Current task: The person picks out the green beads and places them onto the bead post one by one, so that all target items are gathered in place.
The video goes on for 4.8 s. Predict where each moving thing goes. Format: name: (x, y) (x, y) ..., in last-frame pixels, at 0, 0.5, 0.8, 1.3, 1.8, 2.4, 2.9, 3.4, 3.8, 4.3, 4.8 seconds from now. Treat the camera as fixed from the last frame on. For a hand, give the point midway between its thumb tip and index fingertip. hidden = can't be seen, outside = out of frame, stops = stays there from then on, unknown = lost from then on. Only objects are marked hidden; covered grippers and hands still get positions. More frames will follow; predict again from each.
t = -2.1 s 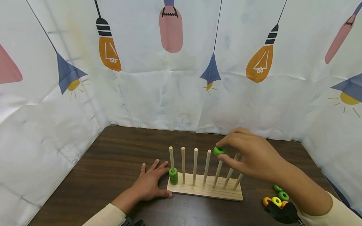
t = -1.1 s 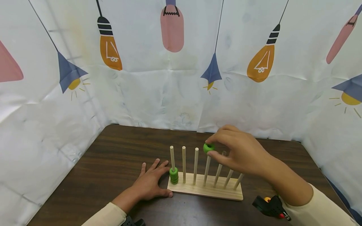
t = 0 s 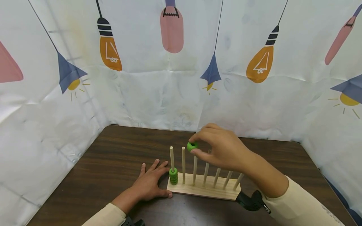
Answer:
green wooden bead: (192, 147) (186, 146) (182, 146) (175, 146) (171, 147) (173, 168) stops
right hand: (185, 150) (178, 149) (174, 149) (167, 149) (164, 150) (186, 148) (218, 144) (246, 147) (262, 155) (269, 173) (272, 190)

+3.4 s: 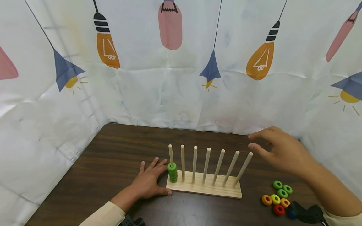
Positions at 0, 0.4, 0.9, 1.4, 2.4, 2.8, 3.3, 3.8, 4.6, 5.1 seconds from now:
green wooden bead: (278, 185) (278, 185) (278, 185) (277, 185) (273, 181) (268, 170) (266, 163) (265, 158) (262, 153) (257, 152)
right hand: (246, 146) (262, 153) (268, 171) (271, 187) (267, 185) (264, 176) (262, 168) (261, 165) (258, 157) (252, 157)

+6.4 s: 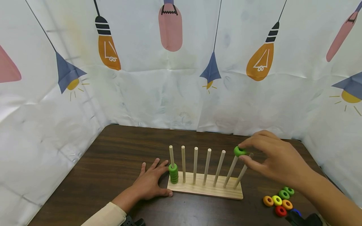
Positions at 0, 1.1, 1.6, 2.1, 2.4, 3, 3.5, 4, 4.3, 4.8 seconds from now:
green wooden bead: (240, 151) (225, 150) (220, 150) (213, 148) (210, 149) (202, 148) (195, 147) (189, 146) (184, 145) (175, 145)
right hand: (236, 156) (220, 154) (216, 154) (208, 153) (205, 153) (197, 151) (190, 150) (182, 149) (178, 148) (168, 148)

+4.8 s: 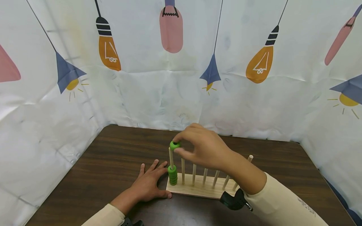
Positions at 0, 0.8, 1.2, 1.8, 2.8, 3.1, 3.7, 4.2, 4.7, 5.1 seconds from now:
green wooden bead: (175, 146) (172, 165) stops
green wooden bead: (287, 192) (287, 192) (287, 192) (287, 192) (287, 192) (287, 192) (287, 192) (286, 190) (285, 181) (280, 174)
right hand: (168, 149) (178, 149) (203, 145) (238, 144) (272, 174) (277, 184) (284, 197) (283, 195) (280, 184) (275, 180)

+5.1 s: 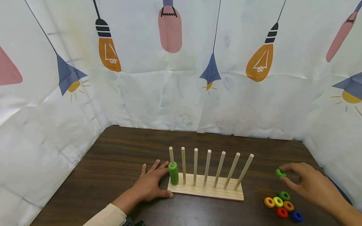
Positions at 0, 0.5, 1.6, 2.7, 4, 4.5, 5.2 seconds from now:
green wooden bead: (281, 173) (276, 167) (265, 155) (252, 152) (235, 152) (227, 151) (218, 151)
right hand: (277, 179) (273, 172) (260, 159) (248, 156) (229, 154) (223, 156) (214, 154)

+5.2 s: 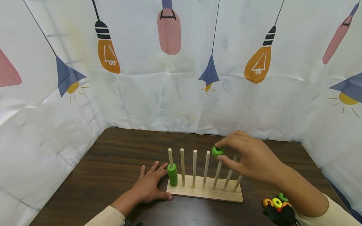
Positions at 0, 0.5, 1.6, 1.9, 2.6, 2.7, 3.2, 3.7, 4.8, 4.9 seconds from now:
green wooden bead: (217, 152) (212, 151) (201, 149) (196, 149) (187, 148) (186, 149) (179, 147) (172, 147) (172, 163) (172, 163)
right hand: (213, 155) (207, 155) (195, 153) (190, 152) (179, 151) (178, 151) (172, 150) (165, 150) (204, 143) (213, 142)

